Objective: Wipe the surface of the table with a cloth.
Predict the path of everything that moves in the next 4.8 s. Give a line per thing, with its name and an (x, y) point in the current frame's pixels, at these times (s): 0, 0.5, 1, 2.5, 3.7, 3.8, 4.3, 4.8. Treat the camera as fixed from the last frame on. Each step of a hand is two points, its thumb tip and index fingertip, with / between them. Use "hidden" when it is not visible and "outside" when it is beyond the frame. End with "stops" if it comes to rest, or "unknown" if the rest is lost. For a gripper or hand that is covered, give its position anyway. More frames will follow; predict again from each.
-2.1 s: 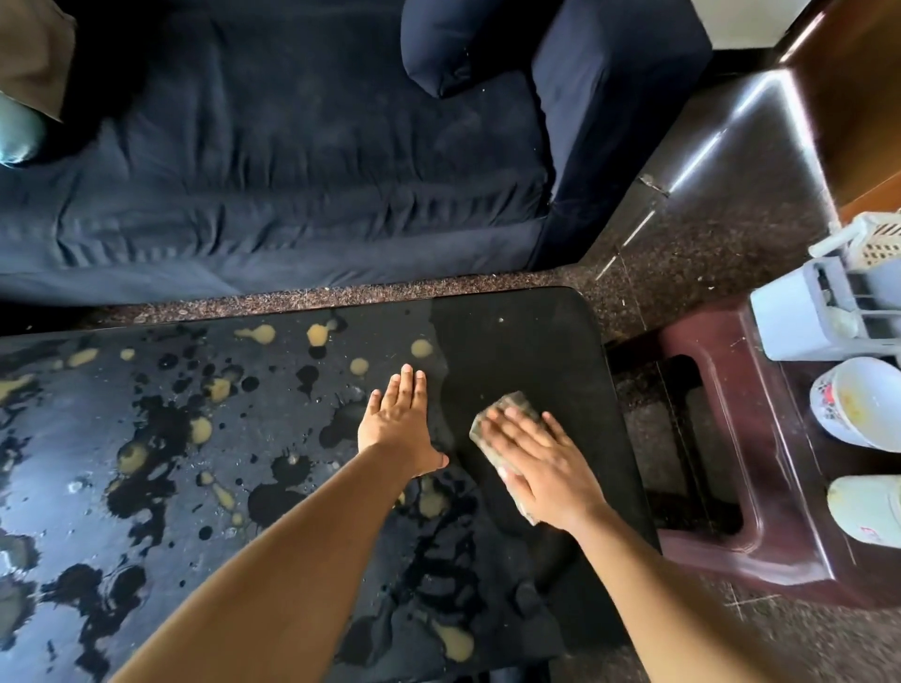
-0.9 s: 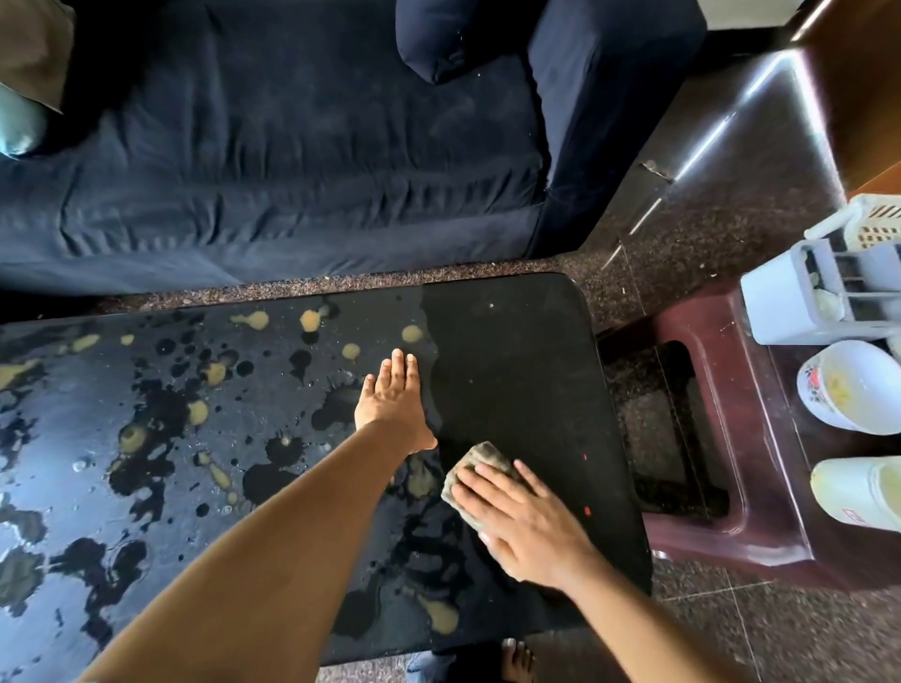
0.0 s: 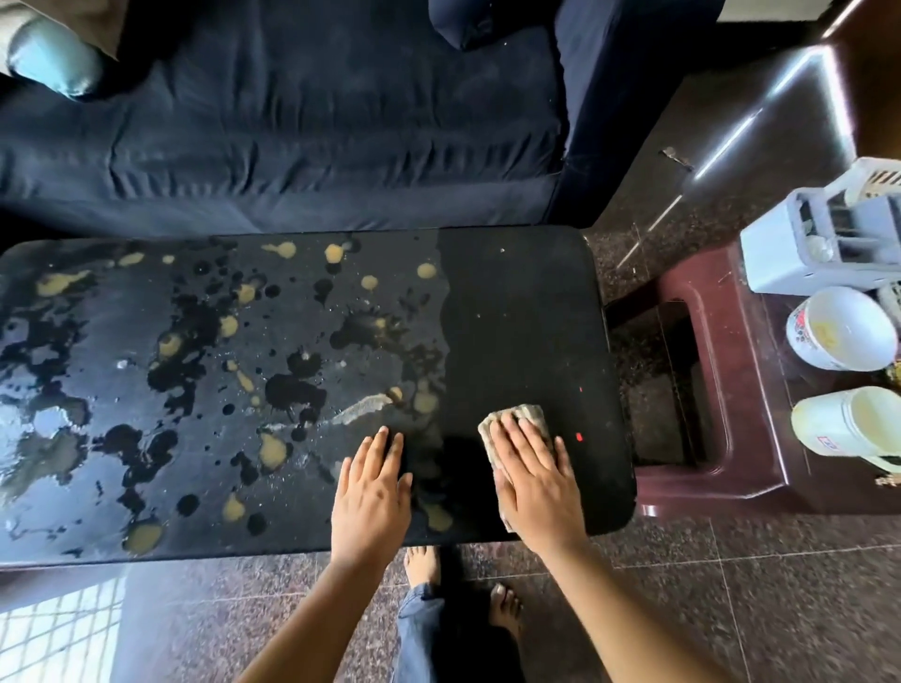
folded grey-beige cloth: (515, 442) (505, 467) (468, 481) (454, 287) (411, 261) (431, 244) (411, 253) (402, 283)
left hand: (406, 473)/(395, 443) (394, 475)/(394, 427) (393, 476)/(397, 429) (337, 313)/(320, 272) (329, 311)/(304, 261) stops
right hand: (501, 477)/(497, 427) (469, 494)/(481, 449) (456, 532)/(445, 481) (444, 307)/(448, 268) (404, 290)/(392, 253) (413, 259)/(417, 223) (390, 271)/(395, 237) (377, 307)/(383, 270)

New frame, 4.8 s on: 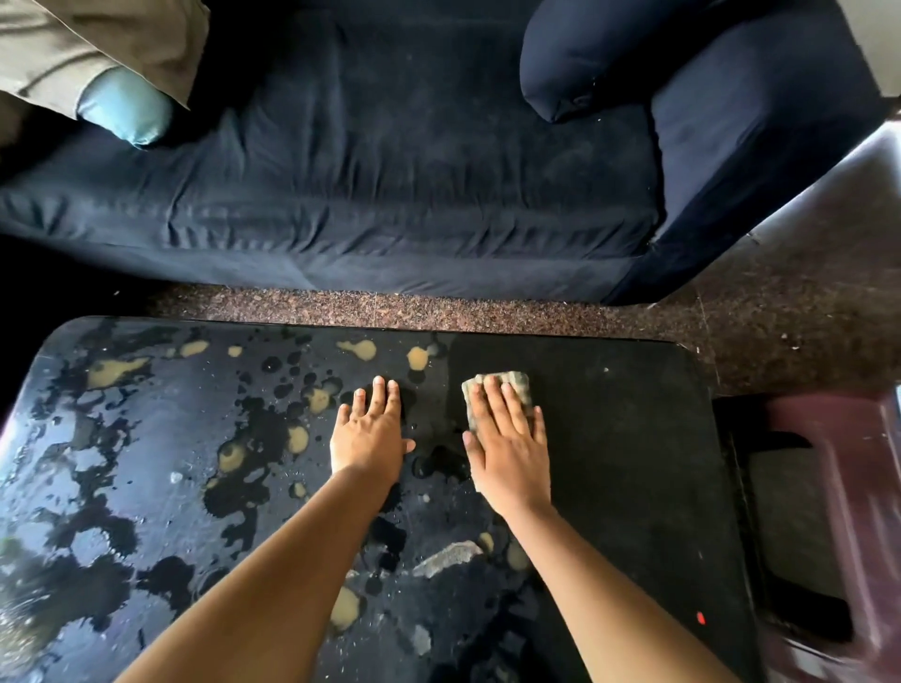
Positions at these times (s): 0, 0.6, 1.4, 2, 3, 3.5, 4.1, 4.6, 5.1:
folded grey-beige cloth: (497, 407) (477, 475) (457, 499) (498, 500) (496, 558) (466, 636) (516, 677) outside outside
left hand: (410, 431)/(387, 368) (409, 431)/(389, 372) (409, 434)/(390, 374) (408, 434)/(390, 374) (398, 676)/(408, 612) outside/(402, 629) (404, 661)/(412, 595) (403, 661)/(414, 595) (384, 648)/(414, 591)
right hand: (467, 434)/(475, 388) (471, 525)/(452, 473) (444, 550)/(437, 496) (496, 547)/(478, 493) (462, 601)/(468, 543) outside/(438, 643) outside/(491, 674) outside outside

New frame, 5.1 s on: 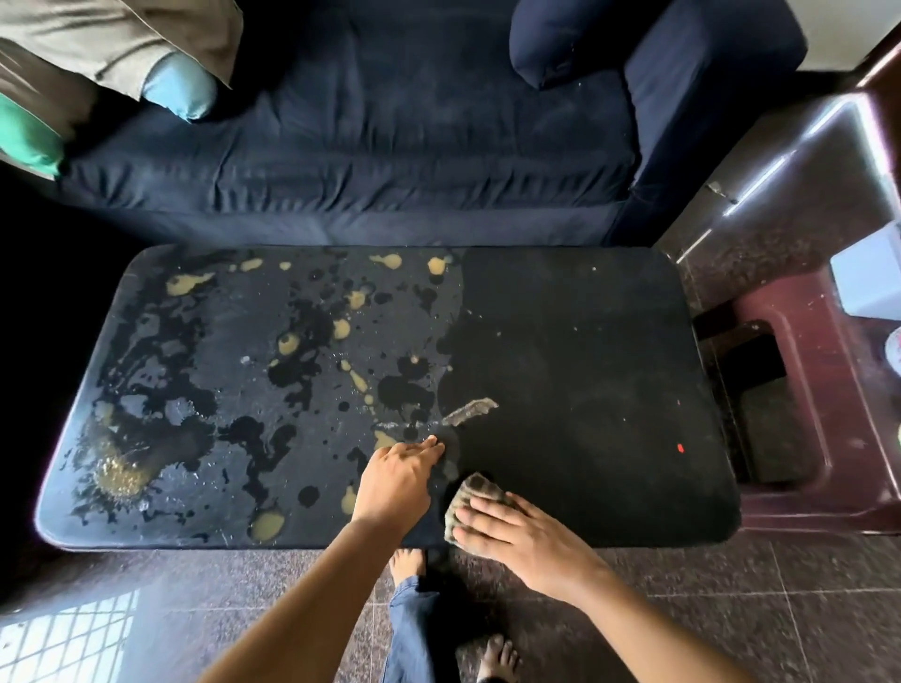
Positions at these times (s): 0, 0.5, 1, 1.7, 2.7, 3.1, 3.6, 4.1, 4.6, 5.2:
folded grey-beige cloth: (477, 511) (461, 305) (461, 269) (427, 274) (445, 277) (447, 304) (461, 318) (449, 336) (436, 353) (430, 422)
left hand: (425, 464)/(446, 426) (389, 309)/(391, 275) (397, 307)/(355, 239) (398, 307)/(355, 243) (399, 306)/(356, 240) (399, 305)/(358, 241) (386, 317)/(359, 243) (386, 318)/(359, 245) (349, 355)/(343, 313) (341, 435)/(339, 385)
right hand: (501, 548)/(457, 529) (459, 317)/(452, 285) (444, 286)/(449, 251) (415, 300)/(413, 263) (438, 301)/(435, 264) (442, 335)/(434, 296) (430, 337)/(450, 305) (412, 354)/(433, 319) (409, 376)/(420, 340) (429, 463)/(409, 419)

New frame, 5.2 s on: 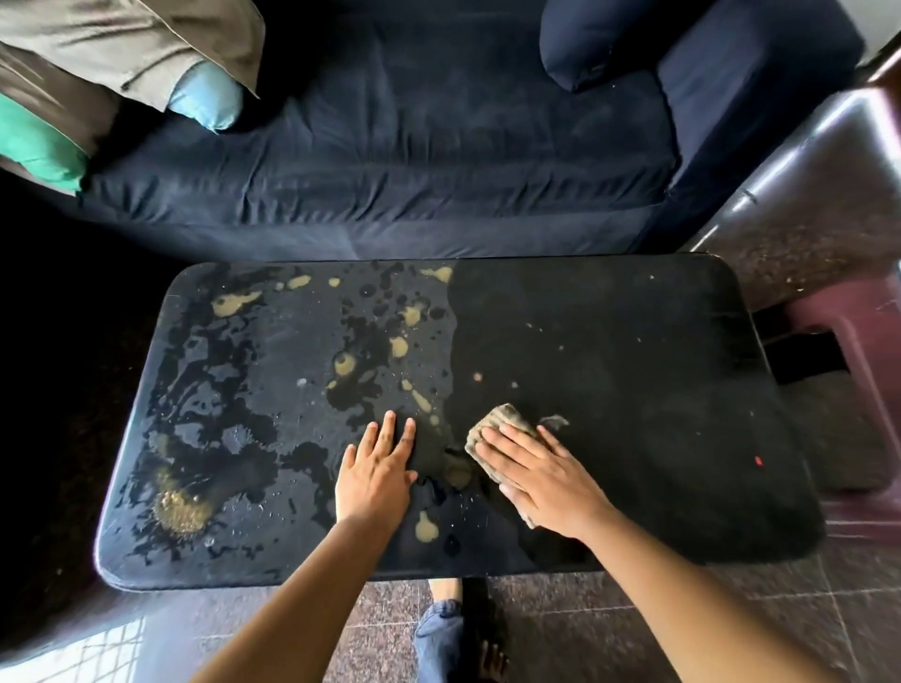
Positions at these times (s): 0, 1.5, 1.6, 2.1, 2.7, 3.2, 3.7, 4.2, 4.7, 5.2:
folded grey-beige cloth: (503, 444) (521, 503) (473, 507) (436, 508) (405, 520) (417, 494) (449, 434) (451, 401) (438, 387) (418, 369)
left hand: (413, 461)/(408, 408) (415, 461)/(409, 403) (415, 462)/(409, 404) (416, 461)/(410, 404) (370, 451)/(396, 404) (348, 449)/(316, 395) (353, 452)/(314, 392) stops
right hand: (505, 487)/(481, 442) (487, 538)/(499, 486) (443, 549)/(450, 494) (405, 554)/(413, 498) (408, 580)/(383, 531) (431, 545)/(398, 500) (439, 465)/(434, 418) (422, 422)/(438, 381) (406, 409)/(423, 367) (395, 392)/(405, 350)

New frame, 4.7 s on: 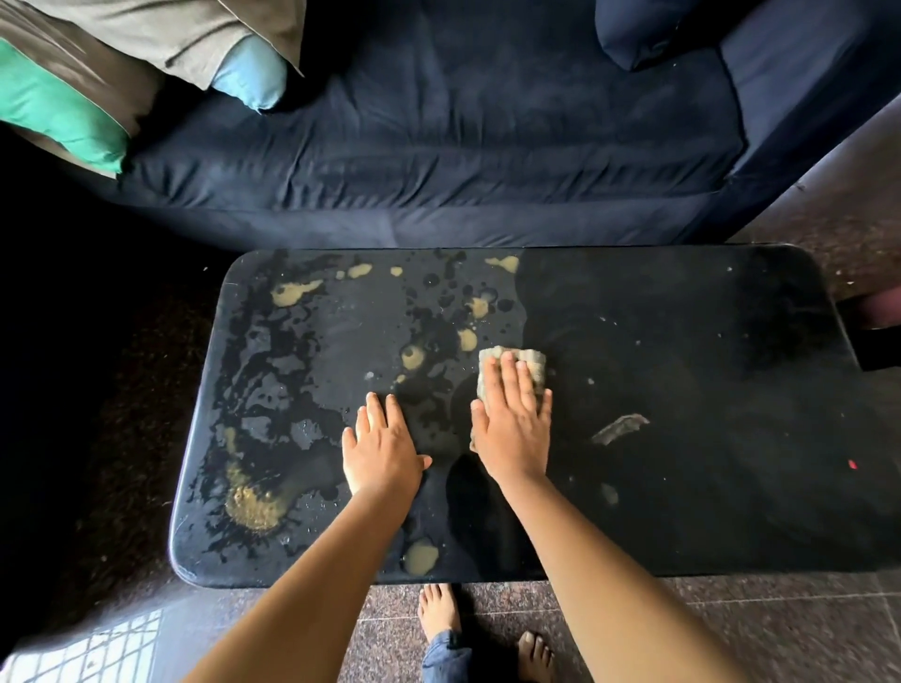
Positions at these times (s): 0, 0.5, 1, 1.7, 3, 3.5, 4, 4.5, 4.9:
folded grey-beige cloth: (511, 383) (489, 364) (482, 353) (524, 307) (533, 261) (518, 262) (475, 260) (462, 254) (442, 263)
left hand: (426, 448)/(382, 385) (428, 449)/(385, 387) (395, 362)/(375, 326) (391, 343)/(377, 312) (422, 320)/(376, 314) (415, 325)/(375, 311) (417, 324)/(377, 308) (401, 330)/(381, 304) (366, 336)/(365, 298)
right hand: (478, 405)/(494, 361) (465, 387)/(475, 344) (470, 383)/(466, 339) (496, 323)/(512, 281) (507, 277)/(521, 237) (495, 277)/(506, 242) (453, 280)/(459, 239) (436, 272)/(442, 233) (427, 283)/(425, 245)

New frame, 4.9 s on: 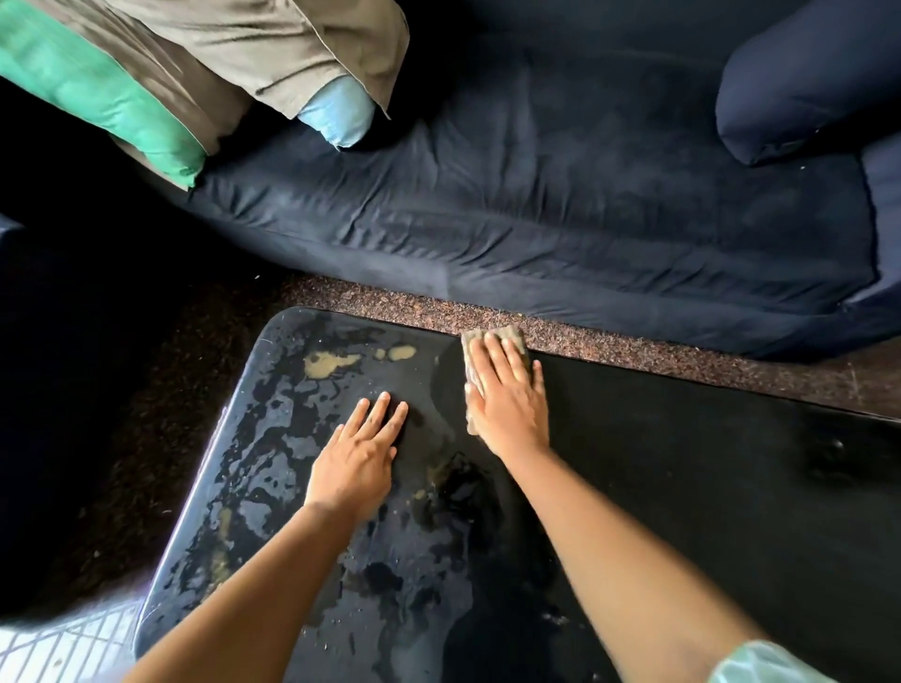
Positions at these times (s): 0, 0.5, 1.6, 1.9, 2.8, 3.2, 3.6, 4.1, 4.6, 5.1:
folded grey-beige cloth: (494, 365) (494, 352) (486, 453) (441, 497) (436, 562) (425, 536) (422, 537) (416, 564) (410, 670) outside
left hand: (394, 437)/(401, 392) (397, 445)/(401, 391) (392, 460)/(389, 394) (393, 492)/(392, 420) (393, 530)/(394, 429) (385, 536)/(394, 429) (377, 532)/(394, 430) (381, 526)/(393, 437) outside/(330, 630) outside/(295, 603)
right hand: (473, 385)/(479, 340) (459, 364)/(475, 322) (479, 494)/(470, 440) (434, 553)/(423, 494) (433, 625)/(413, 563) (402, 598)/(402, 535) (387, 591)/(408, 526) (391, 617)/(401, 539) outside/(385, 662) outside

